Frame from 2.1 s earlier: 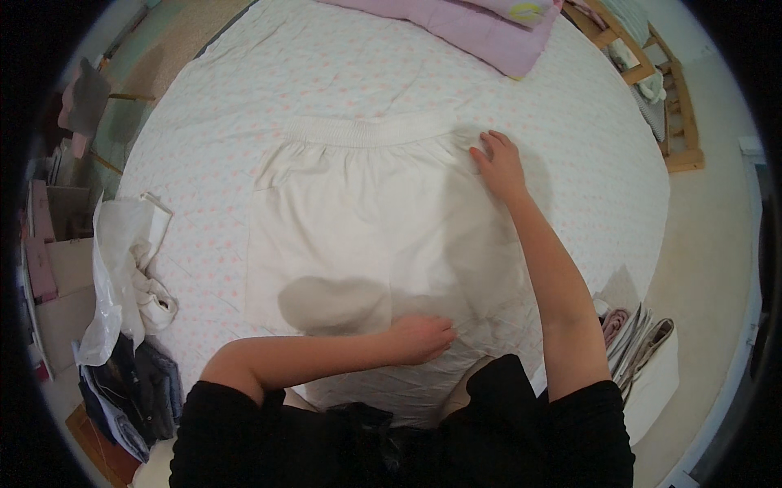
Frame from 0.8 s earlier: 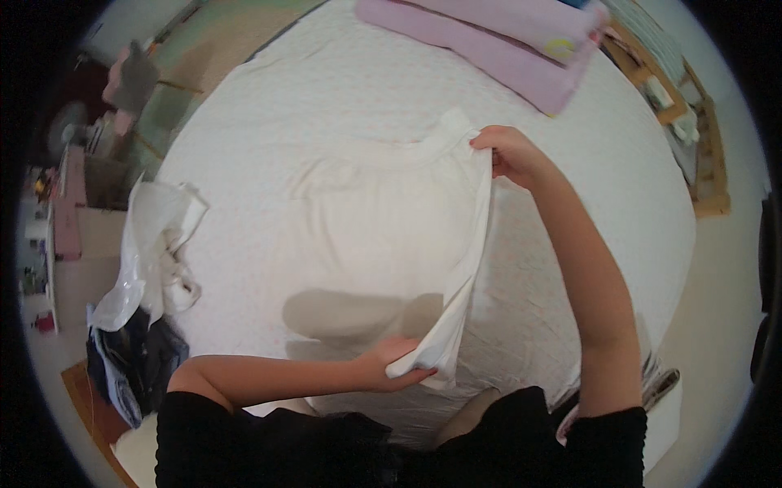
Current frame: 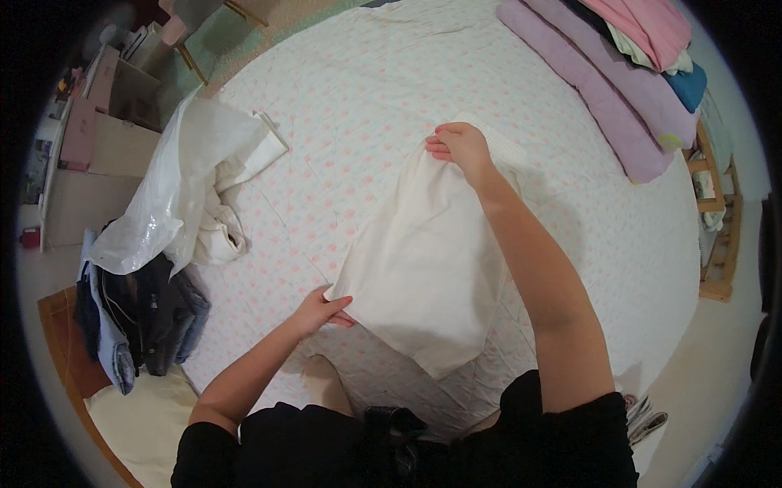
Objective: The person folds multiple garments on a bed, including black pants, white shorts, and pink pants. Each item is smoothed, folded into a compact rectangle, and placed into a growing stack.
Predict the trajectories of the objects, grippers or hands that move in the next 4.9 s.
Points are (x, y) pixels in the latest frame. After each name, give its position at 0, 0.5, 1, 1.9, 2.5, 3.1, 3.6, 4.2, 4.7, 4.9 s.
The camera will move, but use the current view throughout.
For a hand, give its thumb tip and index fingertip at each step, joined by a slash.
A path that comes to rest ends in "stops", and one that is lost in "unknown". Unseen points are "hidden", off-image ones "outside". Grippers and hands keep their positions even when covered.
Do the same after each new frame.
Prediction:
white shorts: (428, 250) (430, 252) (458, 251) (484, 258) (505, 219) (462, 272) (462, 269) stops
left hand: (350, 296)/(354, 293) (358, 271)/(353, 250) (387, 327)/(393, 311) (438, 206)/(440, 210) (414, 251)/(421, 226) (438, 257)/(435, 238) (426, 250)/(429, 228) (456, 291)/(470, 251) (396, 254)/(377, 214) (393, 247)/(373, 215)
right hand: (437, 130)/(435, 130) (507, 195)/(524, 191) (533, 214)/(523, 221) (560, 239)/(545, 238) (558, 312)/(557, 284) (494, 286)/(503, 263) (509, 272)/(511, 260) (465, 299)/(472, 262) (509, 295)/(551, 273) (506, 278)/(532, 262)

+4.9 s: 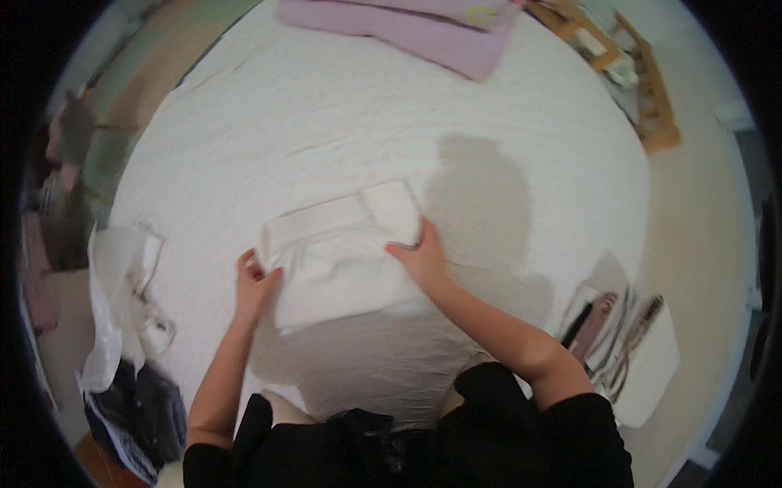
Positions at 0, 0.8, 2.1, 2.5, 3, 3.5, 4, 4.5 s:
white shorts: (345, 256) (523, 281) (649, 371) (657, 380) stops
left hand: (277, 273)/(253, 254) (421, 251)/(421, 207) (632, 360)/(662, 328) (628, 365)/(658, 337) (590, 253)/(617, 220) (365, 129)/(377, 84) outside outside
right hand: (384, 249)/(410, 219) (591, 278)/(582, 251) (653, 352)/(672, 339) (654, 350)/(675, 341) (585, 251)/(613, 210) (374, 152)/(386, 111) (385, 202)/(387, 170) (388, 189)/(384, 161)

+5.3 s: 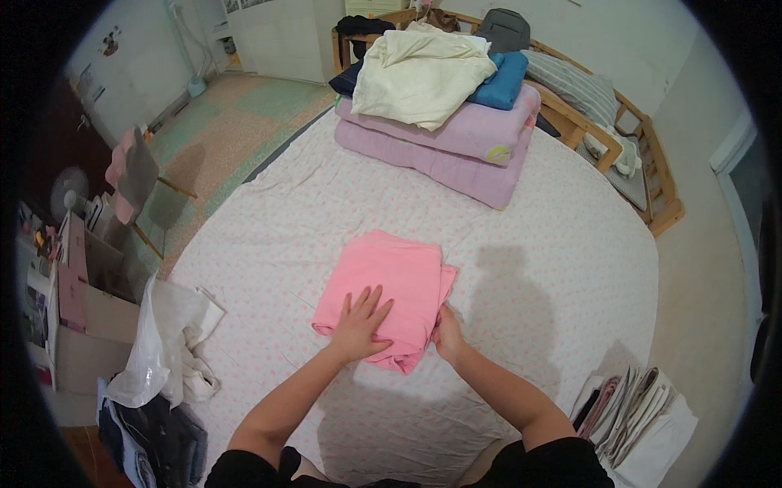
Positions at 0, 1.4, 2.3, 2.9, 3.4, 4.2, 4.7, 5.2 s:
pink pants: (385, 293) (423, 324) (411, 317) (336, 326) (363, 322) (388, 328) (368, 323) (359, 314)
left hand: (388, 348)/(393, 300) (327, 366)/(328, 350) (445, 334)/(435, 313) (187, 305)/(166, 297) (408, 365)/(417, 336) (423, 362)/(431, 336) (450, 364)/(459, 340) (405, 329)/(410, 316)
right hand: (439, 300)/(425, 295) (516, 305)/(530, 297) (446, 299)/(465, 248) (412, 360)/(413, 324) (434, 366)/(435, 335) (495, 379)/(496, 353) (423, 394)/(412, 379) (478, 372)/(499, 353)

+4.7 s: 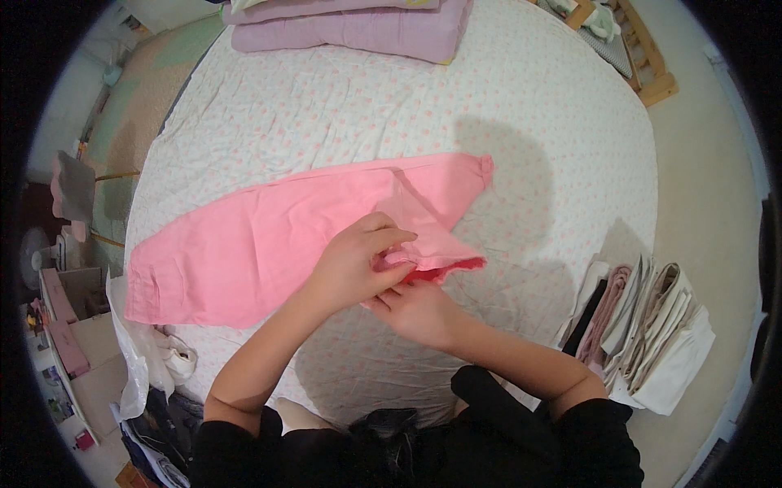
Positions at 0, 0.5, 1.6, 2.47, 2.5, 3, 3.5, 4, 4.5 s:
pink pants: (293, 238) (272, 232) (261, 239) (273, 227) (273, 227) (292, 235) (301, 239) (313, 235) (288, 240)
left hand: (405, 268)/(410, 234) (335, 235)/(342, 215) (342, 236)/(346, 216) (329, 238)/(338, 222) (327, 240)/(337, 223) (309, 273)/(307, 268) (313, 298)/(325, 297) (330, 293)/(327, 293) (391, 194)/(394, 183)
right hand: (386, 309)/(368, 293) (444, 274)/(469, 245) (444, 280)/(450, 271) (463, 265)/(467, 251) (467, 266)/(470, 251) (432, 328)/(416, 320) (415, 350)/(411, 345) (486, 189)/(496, 185) (393, 211)/(398, 184)

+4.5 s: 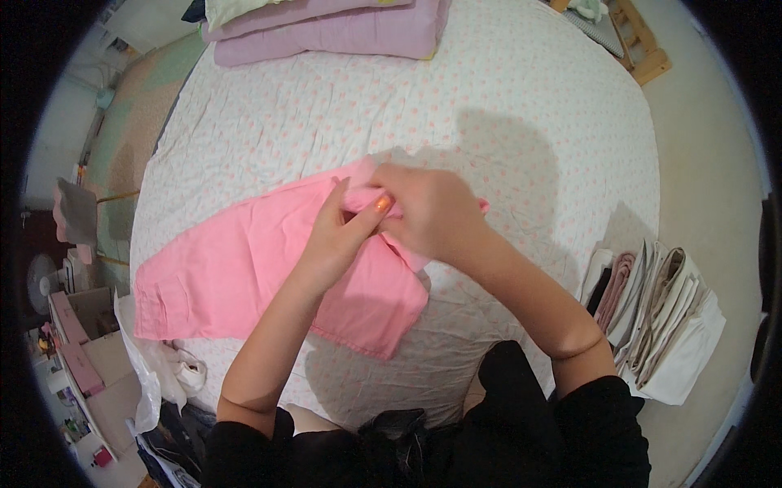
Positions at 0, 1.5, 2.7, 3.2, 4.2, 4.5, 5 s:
pink pants: (283, 250) (270, 235) (324, 248) (327, 238) (335, 238) stops
left hand: (375, 199)/(379, 187) (331, 255)/(338, 246) (314, 205)/(316, 184) (346, 279)/(331, 261) (453, 275)/(456, 242) (443, 289)/(460, 264) (422, 283)/(445, 264)
right hand: (378, 215)/(381, 188) (459, 239)/(464, 237) (514, 250)/(510, 250) (488, 189)/(493, 182) (505, 225)/(503, 211) (489, 246)/(501, 237) (513, 249)/(510, 254)

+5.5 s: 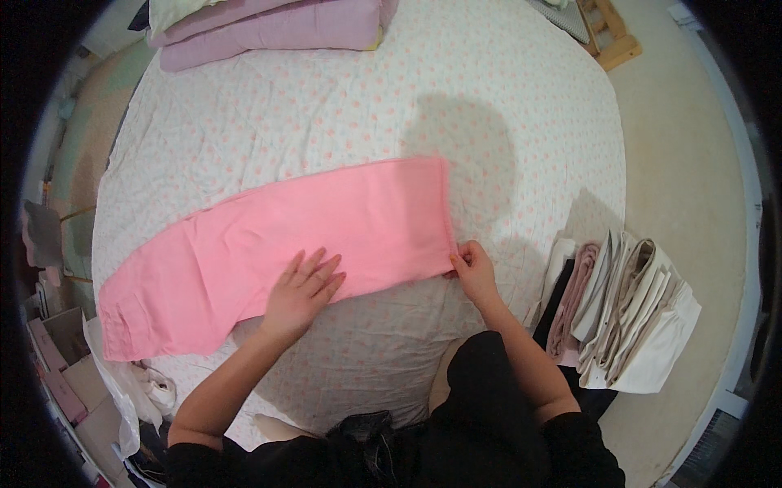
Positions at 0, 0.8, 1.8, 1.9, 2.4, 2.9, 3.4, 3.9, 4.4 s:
pink pants: (281, 240) (287, 240) (287, 242) (289, 243) (253, 256) (249, 259) (250, 254) (256, 254) (243, 261)
left hand: (319, 296)/(339, 274) (410, 243)/(417, 209) (417, 213)/(421, 176) (419, 208)/(422, 170) (411, 240)/(419, 200) (241, 328)/(248, 300) (210, 333)/(202, 297) (198, 260)/(193, 238) (202, 222)/(198, 218)
right hand: (450, 251)/(453, 255) (432, 238)/(438, 218) (437, 242)/(441, 216) (439, 247)/(443, 218) (434, 211)/(451, 197) (449, 193)/(454, 185) stops

